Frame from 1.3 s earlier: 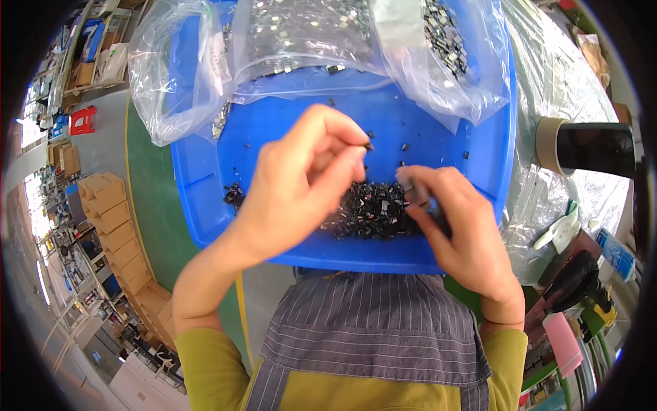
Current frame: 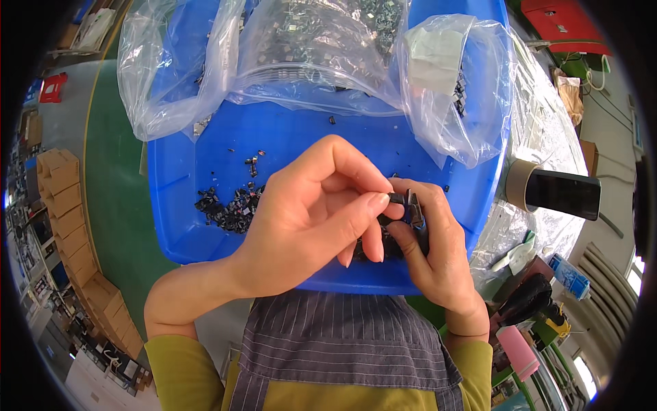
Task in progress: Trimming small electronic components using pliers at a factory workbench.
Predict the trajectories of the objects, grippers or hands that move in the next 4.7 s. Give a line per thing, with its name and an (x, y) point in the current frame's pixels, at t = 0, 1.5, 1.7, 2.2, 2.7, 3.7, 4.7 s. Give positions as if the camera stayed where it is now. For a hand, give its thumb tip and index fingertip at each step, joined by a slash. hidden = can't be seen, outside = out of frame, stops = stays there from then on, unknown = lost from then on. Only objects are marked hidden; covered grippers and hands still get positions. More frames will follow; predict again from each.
cutting pliers with black and blue handles: (417, 216) (414, 218) (415, 217) (411, 231) (382, 237) (391, 243) (402, 240)
small black and silver electronic component: (396, 198) (401, 205) (400, 208) (399, 219) (364, 224) (374, 222) hidden
left hand: (375, 203)/(376, 186) (383, 209)/(412, 173) (383, 210)/(412, 170) (386, 228)/(409, 199) (354, 227)/(373, 196) (363, 219)/(355, 207) (365, 218)/(376, 206)
right hand: (392, 228)/(395, 185) (391, 232)/(395, 191) (392, 230)/(398, 194) (389, 239)/(396, 214) (378, 253)/(384, 240) (377, 265)/(371, 238) (383, 269)/(382, 237)

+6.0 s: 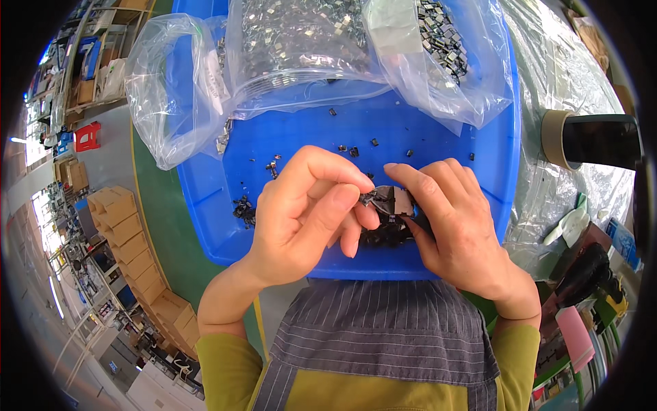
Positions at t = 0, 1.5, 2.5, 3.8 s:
cutting pliers with black and blue handles: (404, 202) (404, 225) (405, 198) (397, 206)
small black and silver electronic component: (368, 197) (371, 211) (366, 189) (365, 198)
left hand: (346, 188)/(359, 179) (359, 200)/(377, 187) (361, 203)/(358, 168) (360, 216)/(359, 181)
right hand: (415, 216)/(397, 169) (394, 243)/(388, 209) (422, 210)/(404, 160) (421, 214)/(404, 172)

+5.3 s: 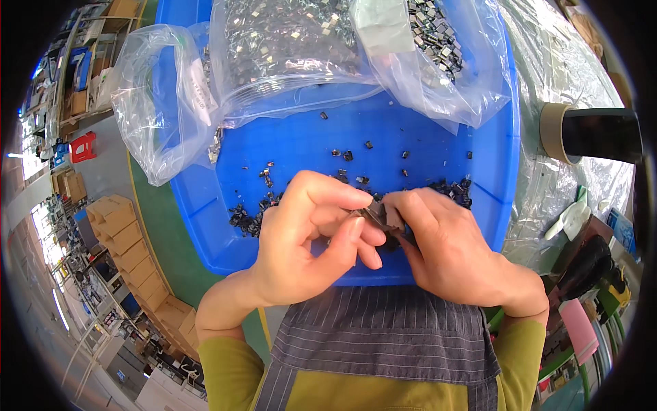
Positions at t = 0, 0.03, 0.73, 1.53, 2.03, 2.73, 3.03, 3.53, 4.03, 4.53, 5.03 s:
cutting pliers with black and blue handles: (392, 219) (392, 221) (393, 209) (404, 222) (398, 213) (396, 218) (400, 240) (404, 240) (408, 231) (404, 224) (401, 227)
small black and silver electronic component: (359, 213) (359, 212) (360, 208) (357, 202) (359, 206) (370, 214) (365, 230) (370, 229) (373, 215) (360, 201) (384, 214)
left hand: (357, 226)/(358, 193) (353, 223)/(356, 191) (357, 222)/(356, 185) (349, 220)/(354, 184) (351, 224)/(353, 183) (362, 227)/(359, 188) (356, 242)/(365, 170) (364, 236)/(372, 168) (359, 219)/(358, 208) (351, 209)/(349, 195) (360, 210)/(366, 211)
right hand: (405, 234)/(389, 201) (402, 235)/(388, 204) (414, 221)/(394, 182) (394, 251)/(384, 213) (412, 225)/(388, 179) (412, 229)/(396, 202) (396, 256)/(384, 228) (392, 265)/(387, 237) (394, 260)/(388, 231) (413, 245)/(408, 216) (424, 236)/(407, 202)

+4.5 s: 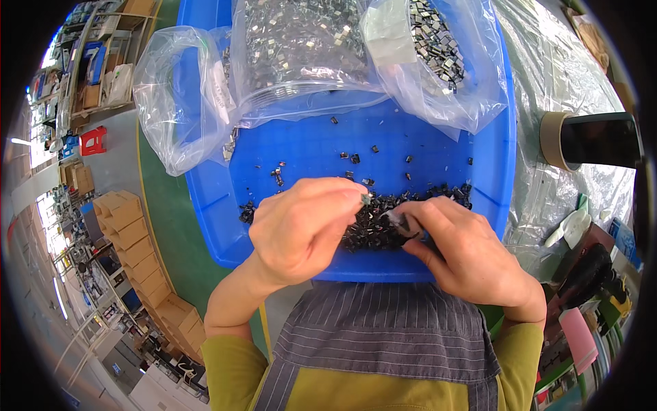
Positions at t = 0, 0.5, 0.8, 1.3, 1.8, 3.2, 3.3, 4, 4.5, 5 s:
cutting pliers with black and blue handles: (407, 223) (404, 227) (427, 244) (413, 256) (418, 258) (415, 196) (413, 196) (416, 197) (421, 195) (420, 191)
small black and silver electronic component: (365, 198) (387, 211) (377, 191) hidden hidden hidden hidden hidden hidden hidden
left hand: (357, 206)/(355, 192) (365, 208)/(370, 207) (363, 193)/(366, 189) (383, 113)/(394, 99) (328, 87)/(326, 74) (362, 192)/(359, 178) (363, 191)/(361, 180) (370, 198)/(367, 179) (367, 188)/(369, 169) (373, 191)/(371, 167)
right hand: (415, 244)/(410, 216) (426, 237)/(410, 203) (432, 244)/(419, 204) (423, 261)/(423, 224) (423, 264)/(423, 234) (403, 220)/(399, 189) (402, 221)/(398, 189) (400, 217)/(404, 194) (404, 212)/(404, 180) (404, 210)/(403, 176)

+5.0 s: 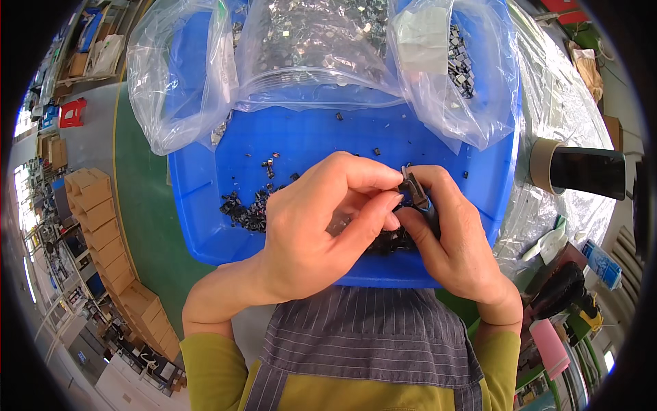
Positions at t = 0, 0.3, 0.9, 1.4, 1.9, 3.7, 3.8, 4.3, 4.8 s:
cutting pliers with black and blue handles: (421, 200) (418, 201) (418, 204) (415, 214) (424, 221) (473, 217) (489, 211) (481, 208) (435, 209)
small black and silver electronic component: (402, 186) (400, 187) (398, 191) (381, 203) hidden hidden hidden (426, 219) (403, 221)
left hand: (382, 196)/(385, 172) (381, 196)/(384, 171) (388, 192)/(402, 152) (374, 206)/(391, 185) (366, 178)/(370, 178) (379, 217)/(388, 205) (377, 225)/(387, 211) (381, 230)/(384, 221) (398, 213)/(388, 213)
right hand: (402, 217)/(407, 184) (401, 216)/(406, 184) (399, 215)/(407, 196) (402, 234)/(411, 221) (411, 225)/(415, 211) (443, 226)/(438, 212) (454, 226)/(446, 217) (452, 223)/(443, 215) (413, 235)/(407, 225)

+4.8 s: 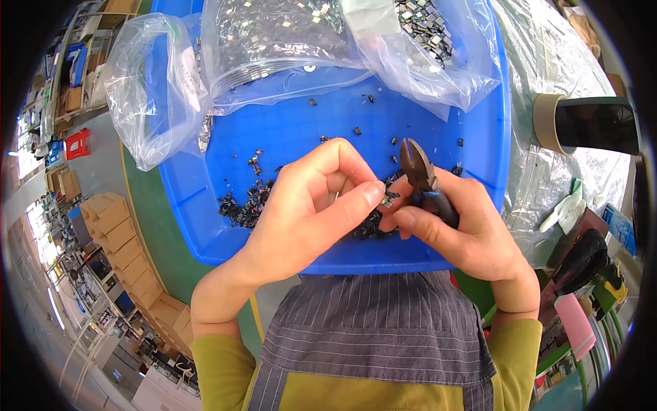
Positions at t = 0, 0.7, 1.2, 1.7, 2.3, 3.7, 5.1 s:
cutting pliers with black and blue handles: (425, 182) (424, 184) (425, 185) (423, 186) (425, 185) (432, 180) (465, 183)
small black and silver electronic component: (388, 198) (394, 215) (392, 216) (392, 217) (391, 213) (395, 218) (331, 252)
left hand: (377, 190)/(369, 192) (387, 200)/(374, 206) (387, 197)/(375, 205) (387, 201)/(372, 208) (386, 208)/(365, 204) (388, 198)/(374, 207) (316, 238)/(293, 249)
right hand: (403, 213)/(397, 202) (401, 214)/(391, 209) (402, 215)/(396, 213) (402, 216)/(395, 212) (404, 219)/(397, 207) (404, 220)/(398, 210) (423, 233)/(400, 216)

